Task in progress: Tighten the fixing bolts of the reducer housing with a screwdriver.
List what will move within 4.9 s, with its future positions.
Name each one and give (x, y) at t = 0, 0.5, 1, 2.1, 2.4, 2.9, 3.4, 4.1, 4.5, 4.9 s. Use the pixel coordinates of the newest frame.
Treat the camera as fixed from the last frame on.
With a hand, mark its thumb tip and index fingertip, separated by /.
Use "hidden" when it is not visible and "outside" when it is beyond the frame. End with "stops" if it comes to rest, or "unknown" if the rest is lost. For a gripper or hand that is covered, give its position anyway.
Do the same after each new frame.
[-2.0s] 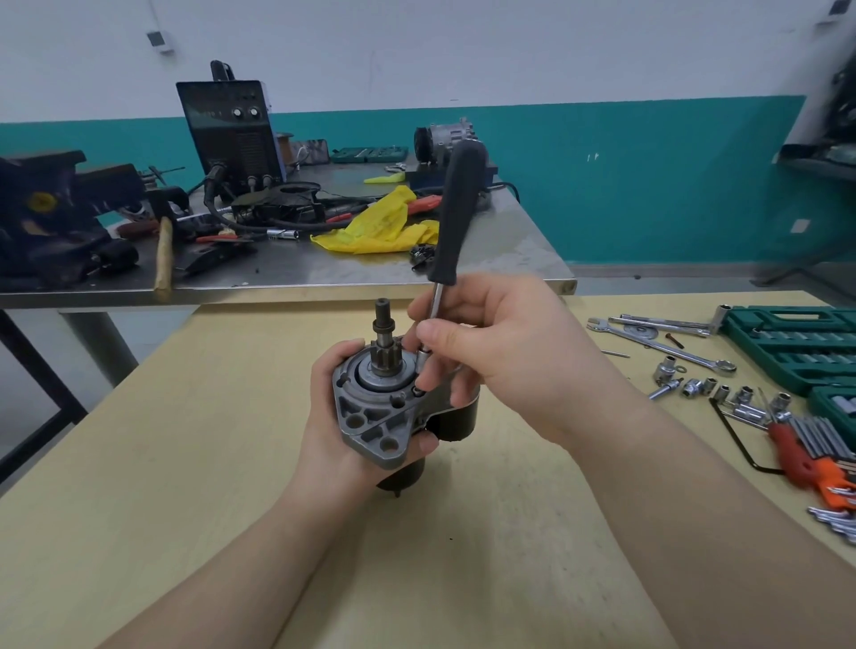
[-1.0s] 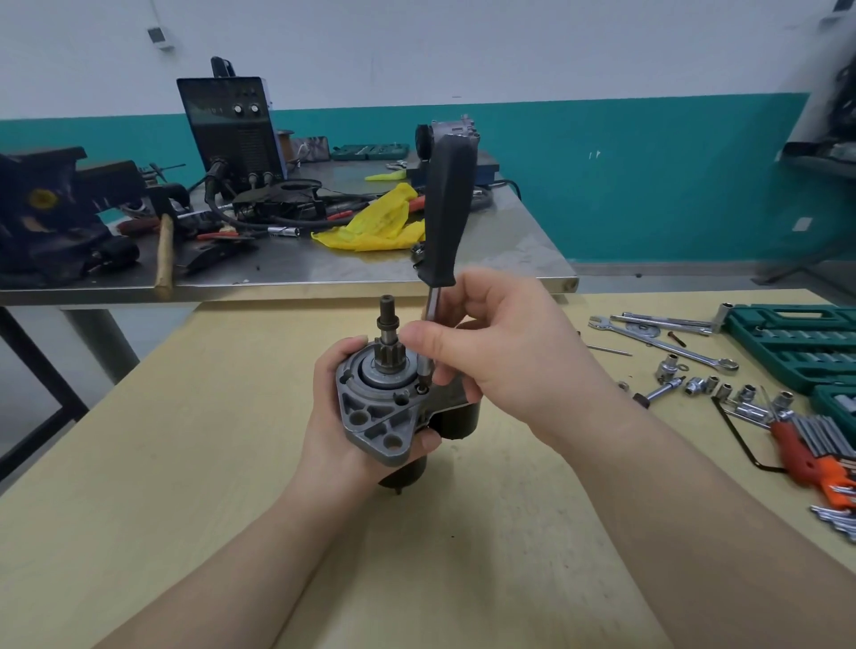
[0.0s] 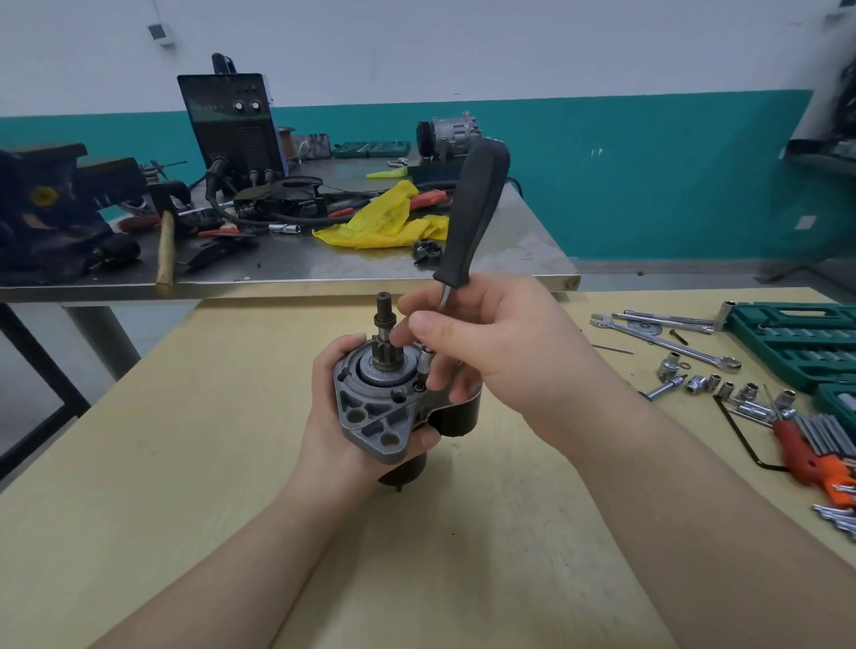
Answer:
right hand: (418, 323)/(410, 318) (429, 328)/(415, 317) (429, 328)/(414, 312) (425, 328)/(418, 320) (407, 330)/(431, 335) (410, 328)/(426, 337) (424, 336)/(413, 325) (409, 337)/(432, 349) (402, 340)/(435, 352) (412, 343)/(423, 354)

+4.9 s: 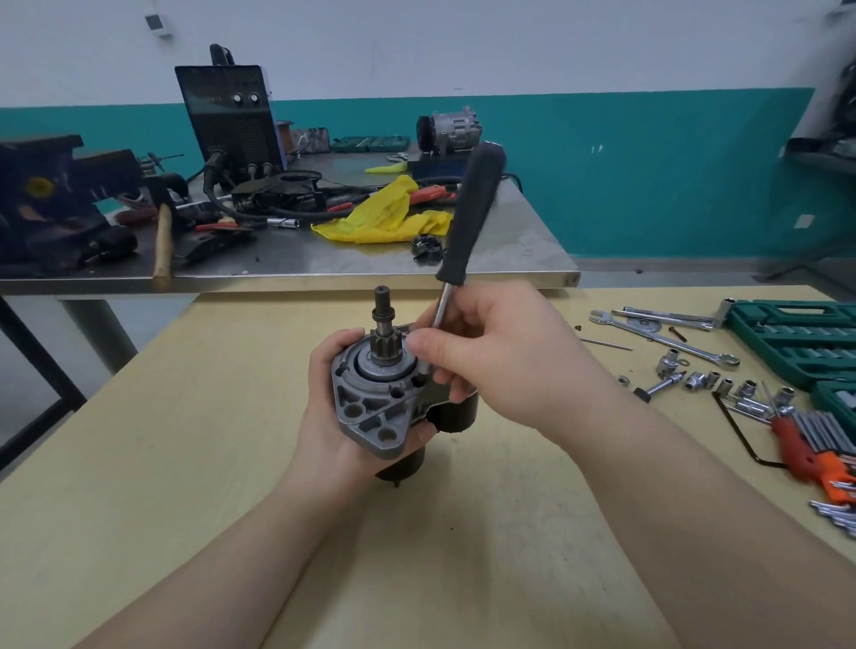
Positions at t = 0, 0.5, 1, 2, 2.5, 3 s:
black-handled bit screwdriver: (452, 269) (452, 269) (441, 268) (560, 338) (569, 368) (572, 379)
right hand: (412, 337)/(423, 348) (412, 331)/(423, 344) (422, 331)/(415, 339) (551, 360)/(557, 371) (570, 381)/(585, 396) (518, 346)/(528, 345)

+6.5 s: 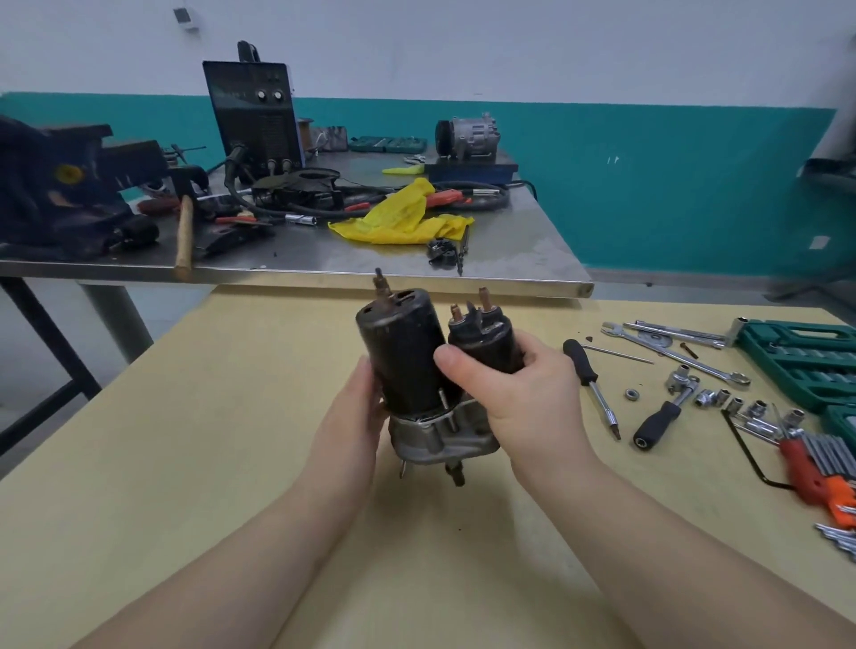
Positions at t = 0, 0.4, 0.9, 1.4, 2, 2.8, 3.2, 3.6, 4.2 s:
starter motor with gray reducer housing: (432, 379) (439, 384) (423, 384) (421, 370) (421, 388) (427, 398) (404, 375) (440, 397) (499, 359)
red-handled screwdriver: (403, 467) (403, 467) (403, 467) (403, 467) (403, 467) (403, 467) (403, 467) (405, 448) (407, 426)
left hand: (389, 340)/(424, 342) (381, 365)/(417, 374) (367, 368)/(415, 374) (365, 357)/(429, 357) (387, 356)/(467, 376) (427, 388)/(475, 380) (363, 343)/(424, 356) (416, 345)/(455, 362) (434, 427)/(420, 437)
right hand: (443, 355)/(458, 335) (456, 335)/(448, 356) (451, 334)/(438, 353) (461, 315)/(453, 320) (460, 300)/(445, 316) (463, 323)/(453, 360) (444, 334)/(426, 351) (455, 343)/(447, 372) (527, 331)/(505, 346)

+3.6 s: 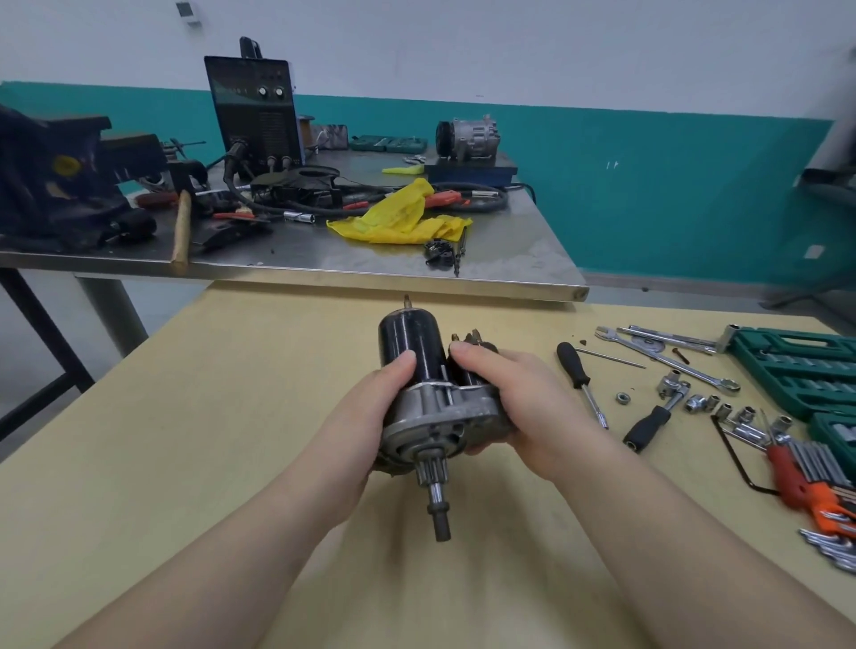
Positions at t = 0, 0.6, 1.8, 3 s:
starter motor with gray reducer housing: (432, 397) (491, 361) (454, 382) (459, 402)
red-handled screwdriver: (396, 446) (399, 425) (367, 396) (367, 396)
left hand: (409, 345)/(448, 363) (426, 427)/(412, 436) (446, 408)/(418, 360) (441, 391)/(426, 365)
right hand: (447, 344)/(440, 372) (520, 333)/(498, 348) (482, 347)/(468, 367) (500, 368)/(504, 419)

